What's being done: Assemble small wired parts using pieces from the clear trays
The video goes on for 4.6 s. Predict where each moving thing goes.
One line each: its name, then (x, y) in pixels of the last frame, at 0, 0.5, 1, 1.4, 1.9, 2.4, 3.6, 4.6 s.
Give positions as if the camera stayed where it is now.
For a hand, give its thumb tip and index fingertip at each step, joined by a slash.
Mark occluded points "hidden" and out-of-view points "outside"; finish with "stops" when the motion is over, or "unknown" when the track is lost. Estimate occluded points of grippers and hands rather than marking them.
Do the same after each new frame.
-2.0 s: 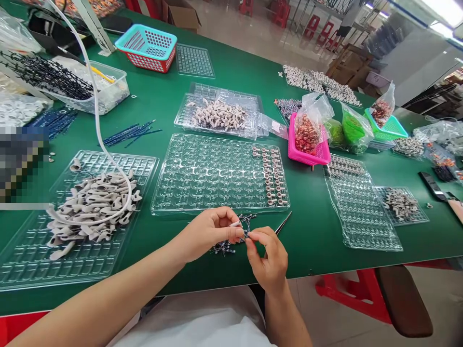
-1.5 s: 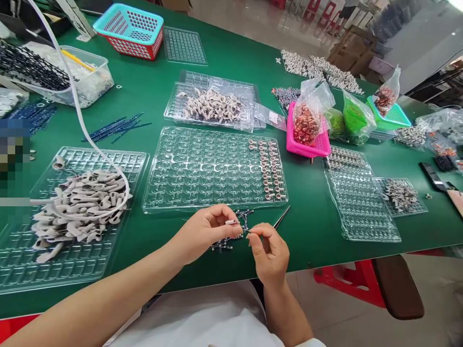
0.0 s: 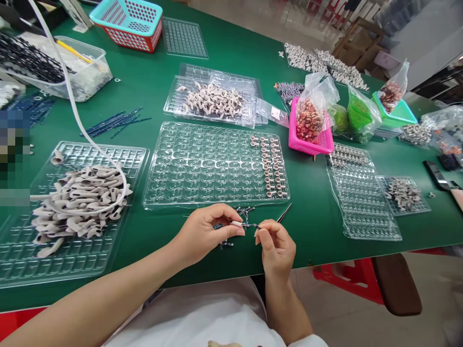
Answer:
small white plastic shell: (237, 224) (236, 223) (236, 222) (237, 223) (240, 223) (241, 224) (242, 227) (247, 228)
left hand: (244, 229)/(239, 226) (245, 228)/(240, 224) (245, 228)/(240, 224) (243, 228)/(240, 226) (242, 229)/(239, 223) (243, 230)/(240, 223) (246, 231)/(243, 225) (245, 237)/(249, 231)
right hand: (262, 231)/(258, 233) (263, 230)/(260, 232) (261, 230)/(259, 231) (260, 230)/(259, 231) (256, 233)/(254, 233) (254, 232)/(251, 235) (251, 233)/(248, 233) (253, 233)/(250, 227)

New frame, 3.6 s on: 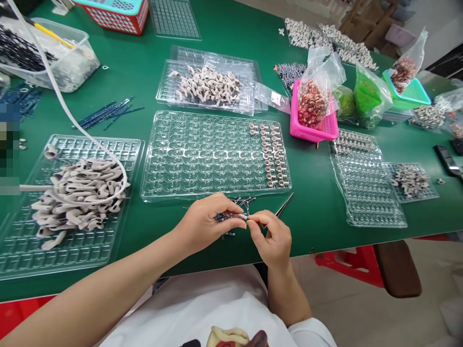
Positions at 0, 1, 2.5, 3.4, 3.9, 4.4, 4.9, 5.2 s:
left hand: (246, 221)/(243, 215) (246, 227)/(249, 221) (244, 219)/(252, 217) (238, 219)/(243, 218) (235, 221)/(231, 229) (230, 218)/(224, 229) (248, 224)/(250, 224) (246, 223)/(248, 221)
right hand: (252, 223)/(248, 222) (253, 223)/(251, 217) (252, 224)/(249, 225) (253, 221)/(252, 229) (250, 223)/(250, 230) (259, 222)/(257, 229) (252, 226)/(250, 224) (253, 229)/(255, 221)

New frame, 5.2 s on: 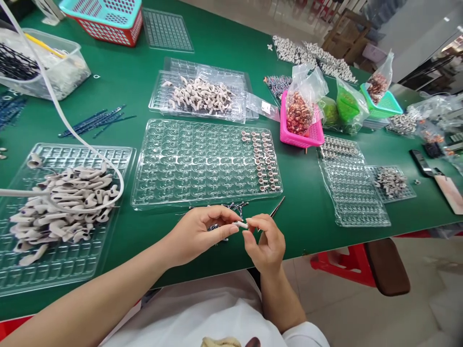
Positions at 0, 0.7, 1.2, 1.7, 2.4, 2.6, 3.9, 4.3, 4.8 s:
small white plastic shell: hidden hidden hidden hidden (230, 206) (225, 211) (215, 221) (214, 222) (211, 224)
left hand: (239, 227)/(241, 225) (97, 218)/(104, 206) (201, 185)/(204, 176) (249, 139)/(245, 135) (229, 206)/(232, 209) (226, 206)/(228, 214) (232, 224)/(227, 229) (231, 225)/(223, 229) (229, 232)/(224, 231)
right hand: (246, 232)/(247, 225) (248, 232)/(247, 226) (247, 233)/(242, 229) (245, 233)/(242, 230) (254, 224)/(249, 224) (247, 220)/(245, 221) (242, 230)/(239, 227) (241, 230)/(238, 227) (242, 232)/(240, 230)

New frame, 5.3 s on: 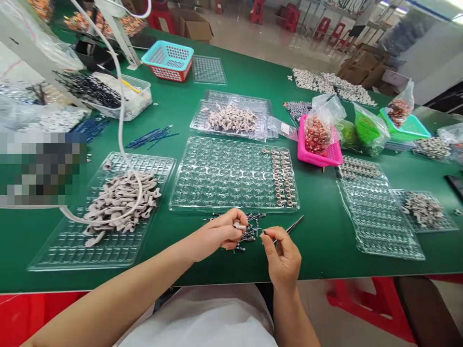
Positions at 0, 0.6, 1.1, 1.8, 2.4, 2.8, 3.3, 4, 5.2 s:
small white plastic shell: (239, 227) (247, 223) (248, 222) (248, 222) (251, 225) (252, 230) (255, 234) (256, 237) (253, 234)
left hand: (247, 232)/(245, 227) (252, 226)/(255, 220) (253, 226)/(255, 220) (254, 227)/(254, 221) (251, 229)/(256, 221) (252, 232)/(259, 223) (254, 239)/(262, 233) (254, 241)/(263, 235) (253, 236)/(261, 231)

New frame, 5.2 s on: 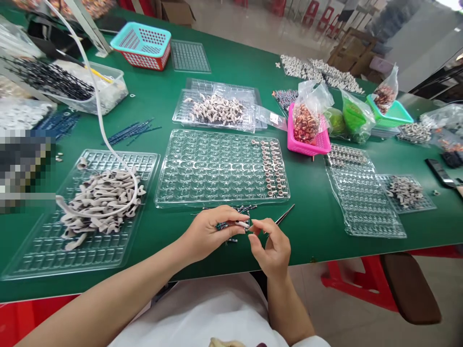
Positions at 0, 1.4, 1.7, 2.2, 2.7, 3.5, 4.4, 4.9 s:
small white plastic shell: (255, 143) (255, 143) (256, 139) (257, 133) (240, 206) (231, 210) (229, 224) (227, 232)
small blue wired component: hidden hidden hidden hidden hidden (248, 214) (248, 227) (250, 230)
left hand: (242, 227)/(250, 221) (200, 170)/(204, 161) (257, 143)/(254, 138) (262, 138)/(257, 137) (239, 206)/(242, 207) (236, 213)/(238, 214) (246, 233)/(245, 234) (242, 233)/(244, 239)
right hand: (252, 235)/(253, 223) (251, 237)/(245, 234) (251, 237)/(246, 236) (250, 237)/(246, 236) (265, 234)/(261, 231) (254, 214)/(252, 216) (254, 228)/(251, 228) (253, 237)/(252, 229)

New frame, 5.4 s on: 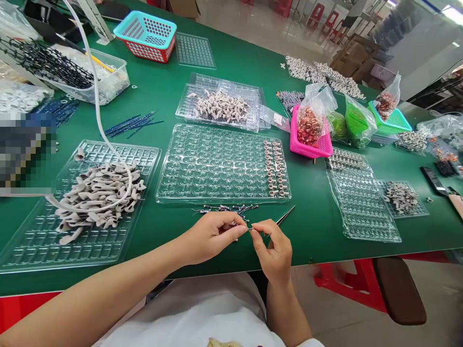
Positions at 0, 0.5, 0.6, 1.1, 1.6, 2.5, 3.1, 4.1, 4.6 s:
small white plastic shell: (230, 227) (231, 219) (231, 218) (231, 220) (231, 222) (237, 217) (240, 217) (248, 223) (250, 225)
left hand: (245, 228)/(245, 236) (245, 225)/(238, 233) (245, 224)/(238, 232) (248, 228)/(238, 233) (248, 232)/(239, 236) (242, 223)/(245, 222) (240, 222)/(244, 218) (241, 225)/(247, 221) (243, 228)/(247, 224)

